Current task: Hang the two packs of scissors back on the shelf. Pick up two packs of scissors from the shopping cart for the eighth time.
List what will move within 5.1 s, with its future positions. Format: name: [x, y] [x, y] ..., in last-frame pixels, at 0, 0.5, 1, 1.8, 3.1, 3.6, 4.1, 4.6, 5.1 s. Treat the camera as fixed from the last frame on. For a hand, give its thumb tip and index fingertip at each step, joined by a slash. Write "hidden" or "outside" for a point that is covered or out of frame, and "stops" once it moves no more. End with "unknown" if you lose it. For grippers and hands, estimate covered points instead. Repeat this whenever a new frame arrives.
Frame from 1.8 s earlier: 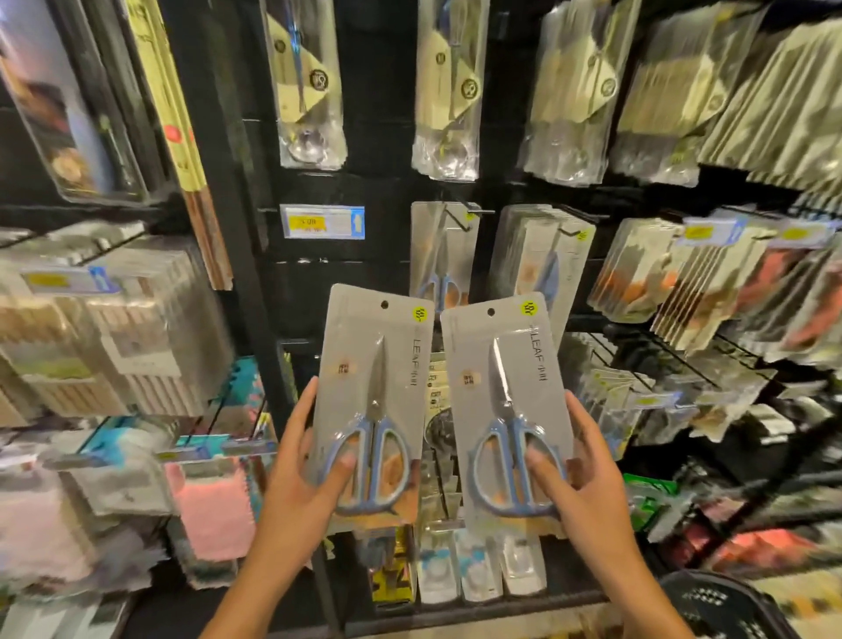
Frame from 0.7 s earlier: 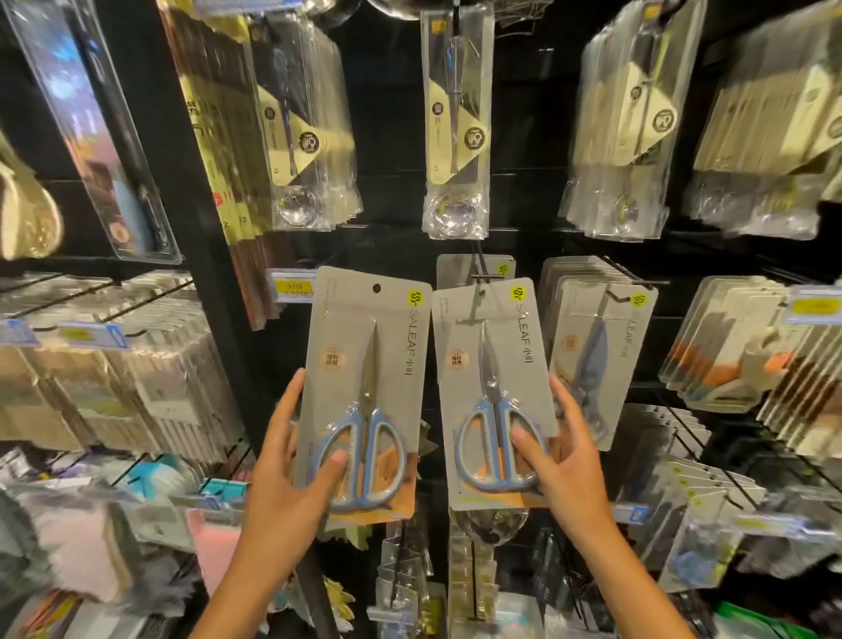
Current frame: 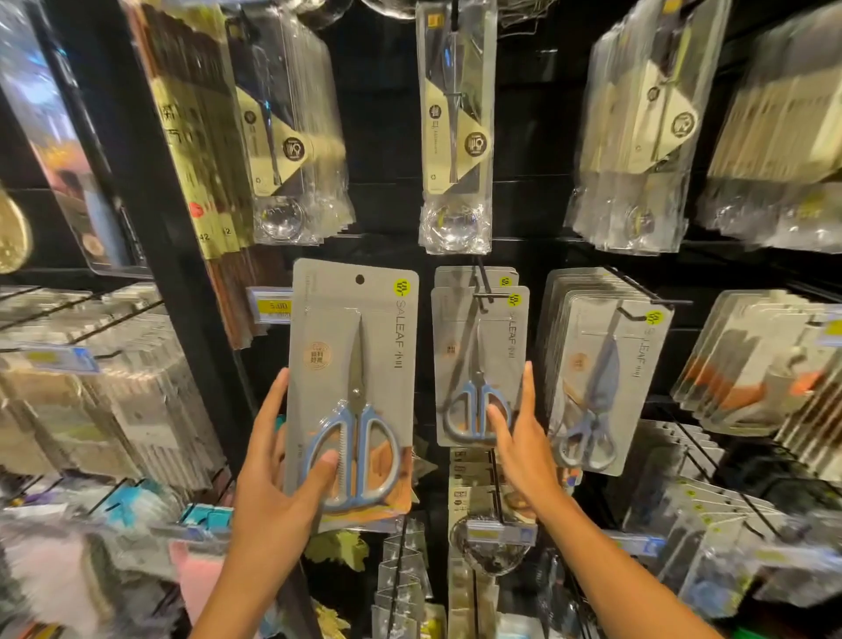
pack of blue-handled scissors: [480, 368] [476, 345] [472, 343] [472, 343] hidden hidden hidden hidden hidden
pack of blue-handled scissors: [353, 393] [356, 391] [365, 408] [477, 412] [481, 340] [481, 340] hidden hidden hidden
left hand: [338, 453]/[286, 372] [342, 450]/[289, 368] [347, 472]/[298, 392] [447, 465]/[414, 382] [452, 440]/[441, 386] [318, 605]/[324, 538] outside unknown
right hand: [493, 405]/[535, 365] [489, 390]/[536, 353] [416, 456]/[435, 386] [514, 461]/[539, 399] [484, 448]/[504, 400] [381, 575]/[365, 531] outside outside outside

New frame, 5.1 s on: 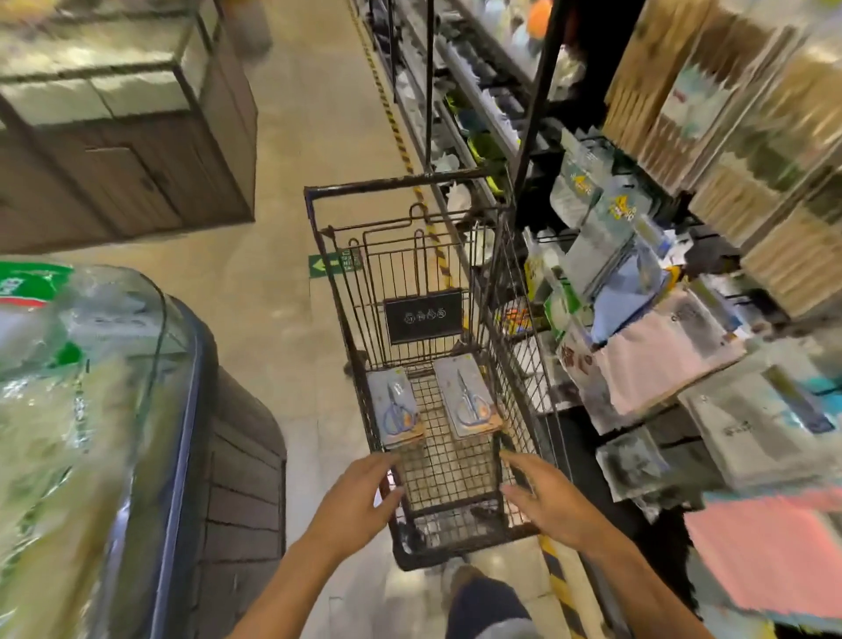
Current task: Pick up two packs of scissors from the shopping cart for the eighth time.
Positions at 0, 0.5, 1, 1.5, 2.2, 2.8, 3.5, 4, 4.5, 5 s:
pack of blue-handled scissors: [467, 394] [467, 394] [467, 394] [465, 394] [455, 411] [422, 402] [419, 396] [404, 347] [433, 360] [760, 595]
pack of blue-handled scissors: hidden hidden hidden hidden [453, 349] [460, 376] [468, 393] [477, 359] [556, 434] outside
left hand: [400, 488]/[401, 456] [431, 432]/[424, 415] [430, 422]/[429, 410] [426, 421]/[426, 412] [444, 411]/[432, 389] [419, 403]/[405, 378] [418, 399]/[403, 372] [397, 352]/[382, 314] [414, 367]/[405, 308] [708, 637]/[750, 517]
right hand: [502, 486]/[501, 455] [490, 423]/[491, 410] [481, 413]/[481, 397] [462, 403]/[482, 384] [467, 420]/[468, 406] [462, 393]/[480, 387] [472, 417]/[486, 405] [488, 389]/[506, 359] [570, 492]/[627, 449] outside

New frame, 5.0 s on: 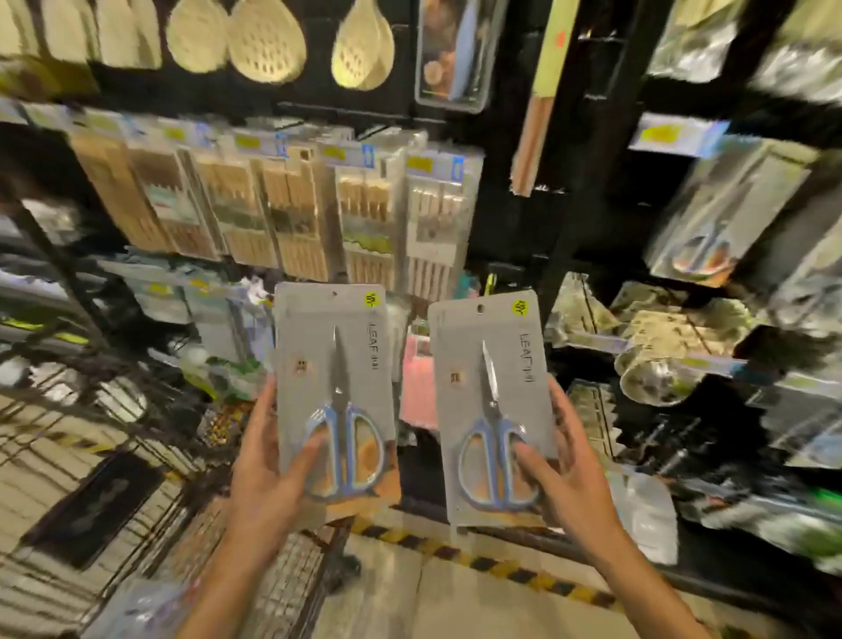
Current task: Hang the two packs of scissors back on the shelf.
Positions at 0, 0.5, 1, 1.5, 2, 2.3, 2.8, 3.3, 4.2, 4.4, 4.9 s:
pack of blue-handled scissors: [338, 402] [711, 409] [808, 328] [764, 249] [767, 213] [765, 211] [757, 199] [769, 191] [738, 199] [737, 221] [784, 246]
pack of blue-handled scissors: [493, 408] outside outside outside [828, 249] [815, 254] [799, 253] [758, 220] [822, 184] stops
left hand: [323, 437]/[276, 374] [658, 440]/[632, 358] [764, 363]/[727, 279] [725, 277]/[703, 208] [733, 245]/[716, 180] [736, 244]/[714, 178] [734, 233]/[707, 169] [745, 225]/[726, 157] [720, 233]/[700, 170] [716, 257]/[697, 185] [753, 274]/[748, 200]
right hand: [518, 443]/[549, 379] outside outside outside outside [829, 283]/outside [814, 279]/outside [756, 251]/[816, 214] [764, 241]/[795, 186] [760, 264]/[794, 212] [804, 289]/[831, 243]

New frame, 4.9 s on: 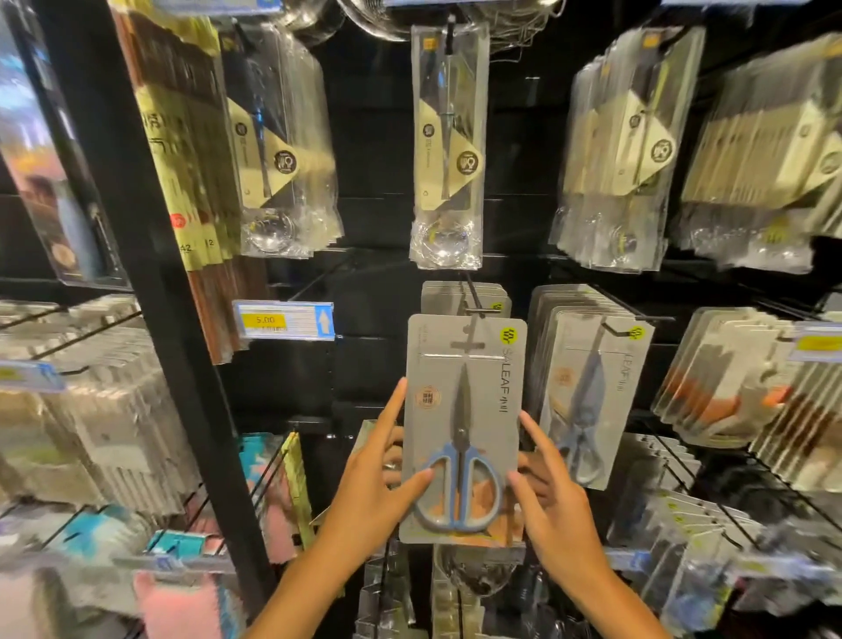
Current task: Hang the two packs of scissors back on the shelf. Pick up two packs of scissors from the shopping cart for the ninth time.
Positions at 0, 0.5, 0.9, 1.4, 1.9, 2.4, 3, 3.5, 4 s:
pack of blue-handled scissors: [463, 430] [469, 423] [471, 384] [470, 368] [470, 368] hidden hidden hidden hidden
left hand: [435, 472]/[400, 381] [451, 458]/[413, 372] [477, 425]/[424, 351] [439, 441]/[421, 386] outside/[276, 572] unknown
right hand: [510, 475]/[517, 416] [512, 465]/[522, 406] [480, 434]/[522, 369] [477, 442]/[503, 385] [343, 615]/[321, 569] outside unknown

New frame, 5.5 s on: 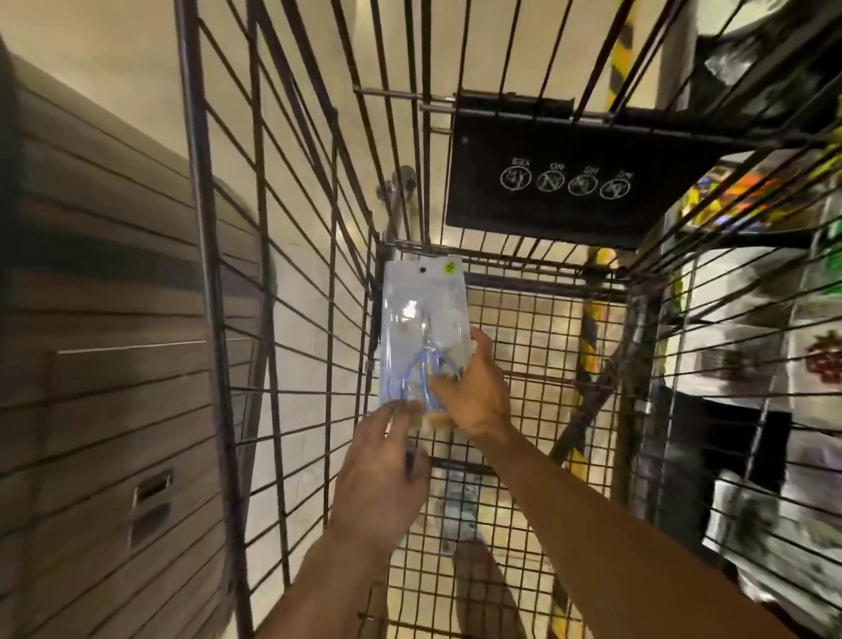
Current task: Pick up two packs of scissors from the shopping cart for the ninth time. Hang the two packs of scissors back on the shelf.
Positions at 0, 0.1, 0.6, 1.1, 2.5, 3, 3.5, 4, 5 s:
pack of blue-handled scissors: [426, 337] [447, 347] [570, 388] [581, 412] hidden hidden hidden hidden hidden
pack of blue-handled scissors: hidden [398, 336] [425, 337] [450, 347] hidden hidden hidden hidden hidden
left hand: [419, 452]/[418, 402] [425, 442]/[418, 389] [442, 380]/[394, 337] [463, 397]/[419, 339] unknown
right hand: [426, 370]/[460, 329] [451, 381]/[480, 334] [559, 416]/[599, 380] [562, 445]/[617, 409] unknown

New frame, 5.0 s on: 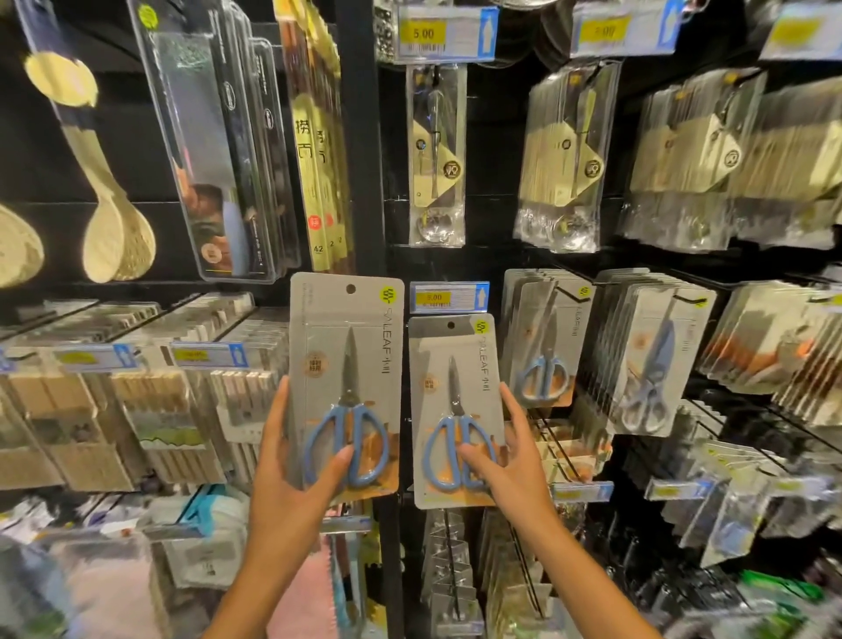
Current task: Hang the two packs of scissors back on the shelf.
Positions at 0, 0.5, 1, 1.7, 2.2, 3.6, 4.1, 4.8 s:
pack of blue-handled scissors: [455, 410] [450, 383] [444, 381] [434, 334] [432, 323] stops
pack of blue-handled scissors: [346, 387] [344, 383] [344, 379] [342, 350] [354, 337] [448, 417] [441, 383] [441, 385]
left hand: [351, 450]/[288, 378] [351, 447]/[287, 374] [347, 442]/[284, 371] [342, 416]/[282, 347] [358, 404]/[295, 335] [384, 332]/[364, 282] stops
right hand: [462, 445]/[500, 383] [454, 420]/[492, 359] [454, 415]/[491, 358] [435, 370]/[472, 327] [447, 376]/[477, 349] [470, 463]/[490, 396] [463, 420]/[484, 362] [470, 418]/[486, 361]

